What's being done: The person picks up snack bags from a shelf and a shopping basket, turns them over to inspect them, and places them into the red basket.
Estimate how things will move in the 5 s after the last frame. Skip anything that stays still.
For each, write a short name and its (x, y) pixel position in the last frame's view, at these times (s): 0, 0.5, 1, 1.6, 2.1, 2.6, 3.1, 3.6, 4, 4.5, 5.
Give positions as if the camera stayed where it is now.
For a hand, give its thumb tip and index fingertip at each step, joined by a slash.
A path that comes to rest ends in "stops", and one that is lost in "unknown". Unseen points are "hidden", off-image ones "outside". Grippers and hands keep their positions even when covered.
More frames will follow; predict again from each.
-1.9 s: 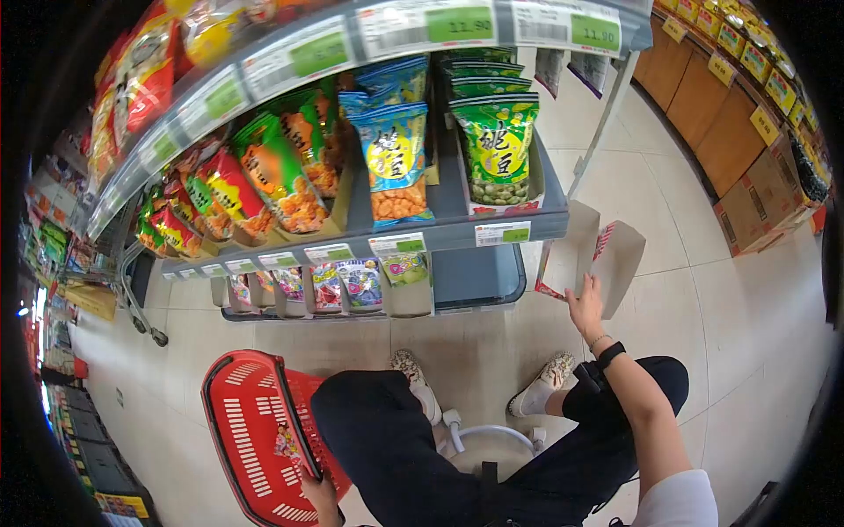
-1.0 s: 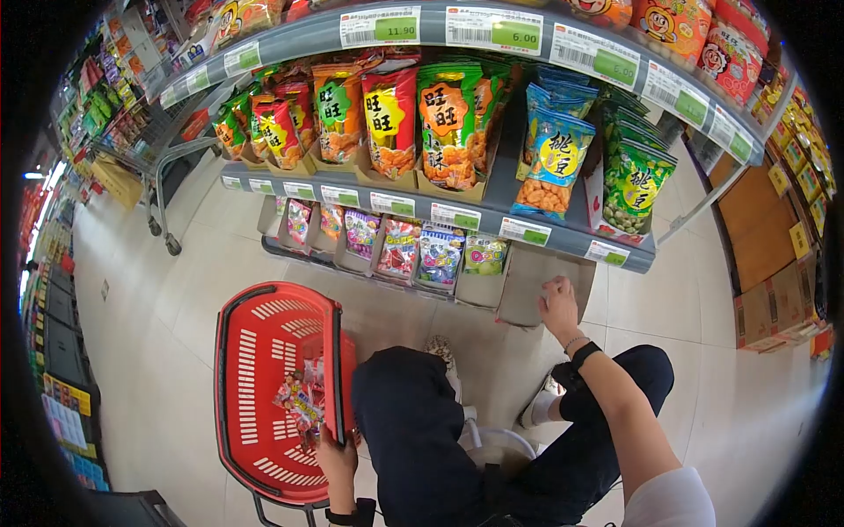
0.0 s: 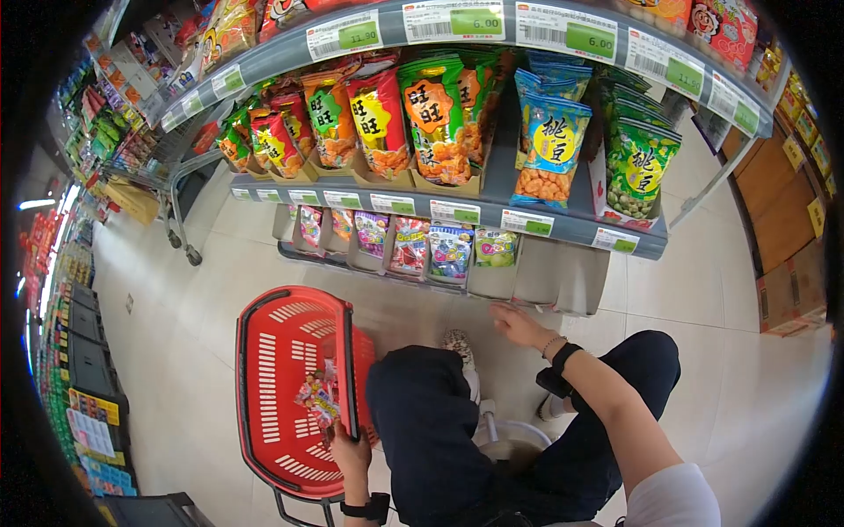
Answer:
red QQ cola gummy bag: hidden hidden hidden hidden hidden hidden hidden hidden hidden (457, 282) (514, 289)
red QQ cola gummy bag: (320, 397) (319, 396) (320, 398) (322, 396) (322, 398) (320, 396) (327, 412) (343, 384) (341, 381) (498, 333) (577, 281)
left hand: (359, 428)/(338, 420) (362, 429)/(344, 424) (361, 430)/(342, 423) (362, 430)/(340, 423) (361, 426)/(343, 426) (363, 430)/(340, 420) (346, 426)/(348, 425) (339, 385)/(334, 380) (328, 374)/(322, 377) (471, 285)/(447, 282) (510, 289)/(513, 274)
right hand: (496, 325)/(489, 311) (495, 308)/(492, 295) (528, 320)/(530, 310) (551, 335)/(553, 333) (569, 316)/(574, 306) (564, 316)/(568, 299) (520, 333)/(515, 324) (510, 343)/(507, 335) (504, 342)/(500, 332) (526, 330)/(500, 303) (596, 284)/(580, 280)

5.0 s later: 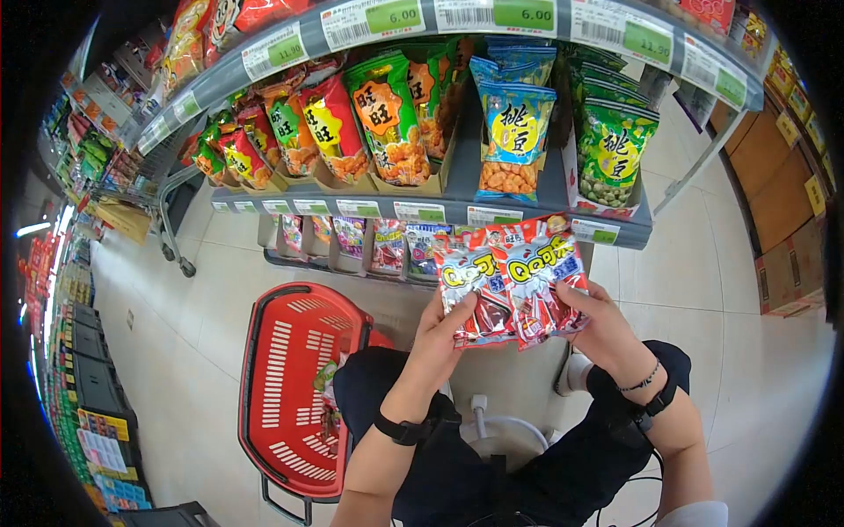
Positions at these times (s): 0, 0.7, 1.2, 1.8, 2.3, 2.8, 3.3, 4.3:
red QQ cola gummy bag: (475, 292) (391, 308) (400, 319) (407, 322) (401, 319) (401, 323) (400, 320) (398, 316)
red QQ cola gummy bag: (543, 281) (560, 251) (558, 266) (558, 276) (551, 274) (542, 285) stops
left hand: (469, 293)/(475, 275) (430, 301)/(430, 332) (437, 307)/(441, 346) (431, 309)/(447, 349) stops
right hand: (564, 284)/(548, 279) (559, 267)/(547, 295) (556, 275)/(547, 306) (553, 283)/(551, 325) (537, 297)/(543, 335) (530, 302)/(532, 347) (526, 304)/(533, 348) (519, 309)/(528, 351)

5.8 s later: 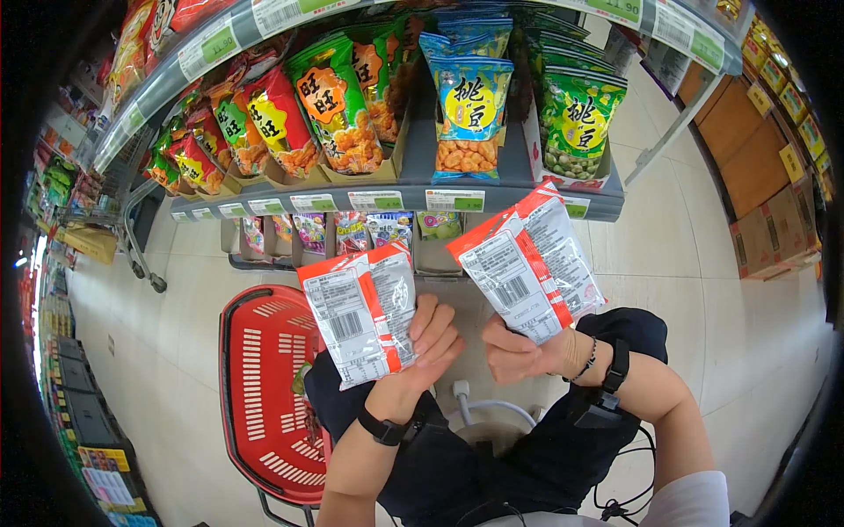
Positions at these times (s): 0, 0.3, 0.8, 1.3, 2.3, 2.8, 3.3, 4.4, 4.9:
red QQ cola gummy bag: (363, 315) (363, 315) (431, 269) (449, 265) (364, 289) (373, 301) (385, 371) (431, 433) (430, 363)
red QQ cola gummy bag: (527, 266) (524, 267) (591, 257) (480, 284) (354, 306) (364, 321) (377, 390) (425, 453) (421, 386)
left hand: (406, 296)/(411, 335) (410, 301)/(412, 333) (391, 281)/(416, 271) (452, 286)/(451, 273) (342, 306)/(356, 292) (340, 330)/(354, 307) (353, 409)/(363, 381) (422, 459)/(425, 447) (414, 416)/(425, 389)
right hand: (519, 292)/(534, 347) (514, 289)/(531, 346) (564, 266)/(550, 302) (502, 311)/(503, 297) (495, 321)/(496, 284) (507, 301)/(501, 275) (484, 308)/(488, 298) (487, 300)/(488, 283) (476, 324)/(470, 322)

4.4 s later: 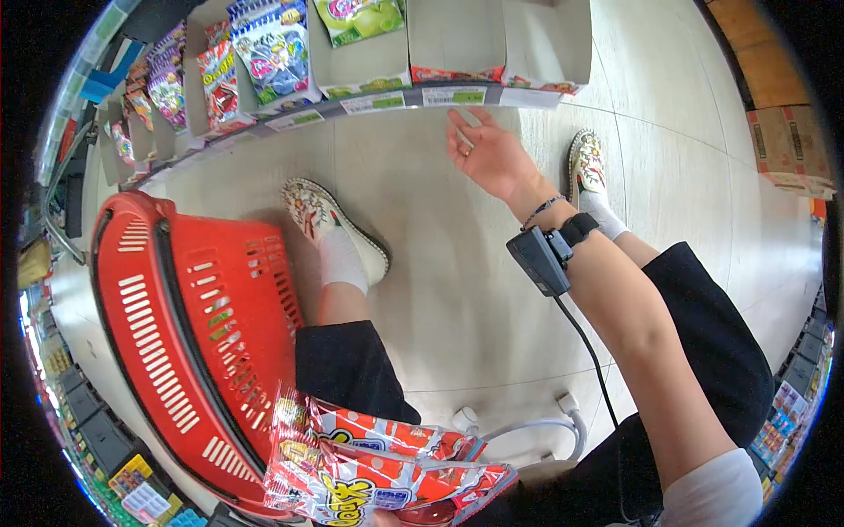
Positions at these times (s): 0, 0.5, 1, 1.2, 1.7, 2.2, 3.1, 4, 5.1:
cardboard display tray with red front: (455, 38) (455, 38) (455, 38) (455, 38) (455, 38) (457, 38) (462, 38) (474, 29) (452, 4)
red QQ cola gummy bag: (389, 436) (174, 361) hidden hidden hidden hidden outside outside hidden
red QQ cola gummy bag: (382, 485) (210, 476) outside hidden hidden outside (472, 1) outside outside
left hand: (377, 514)/(385, 461) outside/(232, 491) unknown
right hand: (469, 129)/(467, 105) (454, 175)/(442, 173) unknown

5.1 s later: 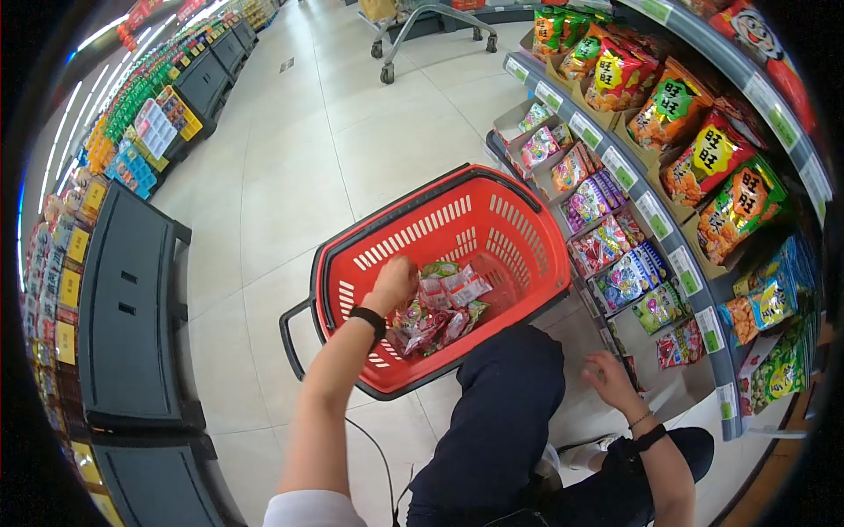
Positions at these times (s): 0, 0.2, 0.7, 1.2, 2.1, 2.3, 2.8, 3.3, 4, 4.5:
red QQ cola gummy bag: (410, 292) (438, 274) (682, 384) (690, 440) (657, 399) (668, 382) (671, 349) stops
pink and white QQ gummy bag: hidden hidden hidden hidden hidden hidden hidden hidden (428, 319) (585, 326)
left hand: (415, 278)/(412, 273) (444, 253)/(447, 236) (688, 357)/(689, 359) (701, 394)/(693, 409) (663, 438)/(675, 426) (661, 418)/(666, 392) (654, 431)/(661, 404) (492, 277)/(492, 264) (424, 305)/(425, 304) (563, 297)/(580, 288)
right hand: (587, 375)/(588, 361) (595, 357)/(596, 339) (660, 432)/(683, 411) (661, 480)/(687, 468) (673, 401)/(664, 402) (678, 380)/(675, 377) (675, 353)/(682, 347) (569, 312)/(560, 300) (534, 300)/(525, 292) (609, 347)/(591, 328)

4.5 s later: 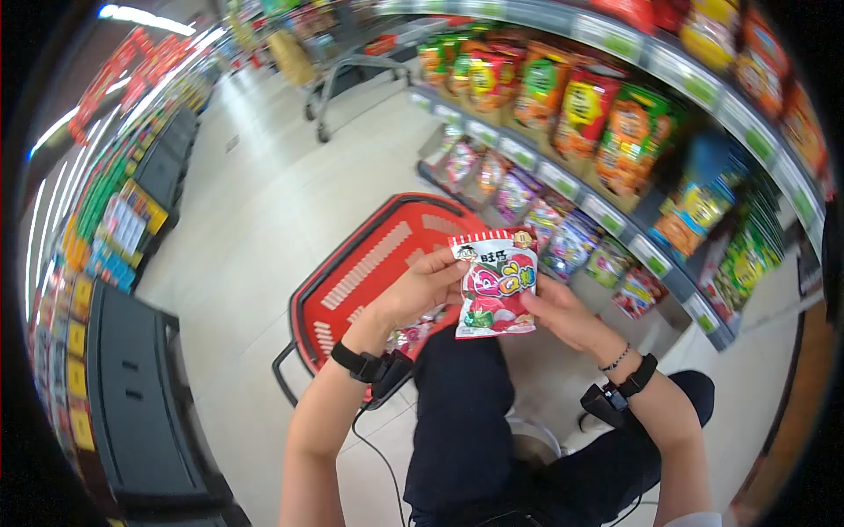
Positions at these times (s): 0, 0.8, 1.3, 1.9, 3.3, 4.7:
pink and white QQ gummy bag: (496, 282) (617, 331) (628, 339) (593, 352) (602, 392) (600, 370)
left hand: (465, 263)/(482, 253) (616, 333)/(607, 332) (618, 360)/(616, 354) (601, 351)/(596, 346) (582, 406)/(578, 376) (591, 398)/(585, 366)
right hand: (522, 291)/(507, 284) (622, 346)/(613, 341) (652, 324)/(645, 323) (616, 349)/(603, 352) (603, 388)/(588, 386) (623, 370)/(618, 361)

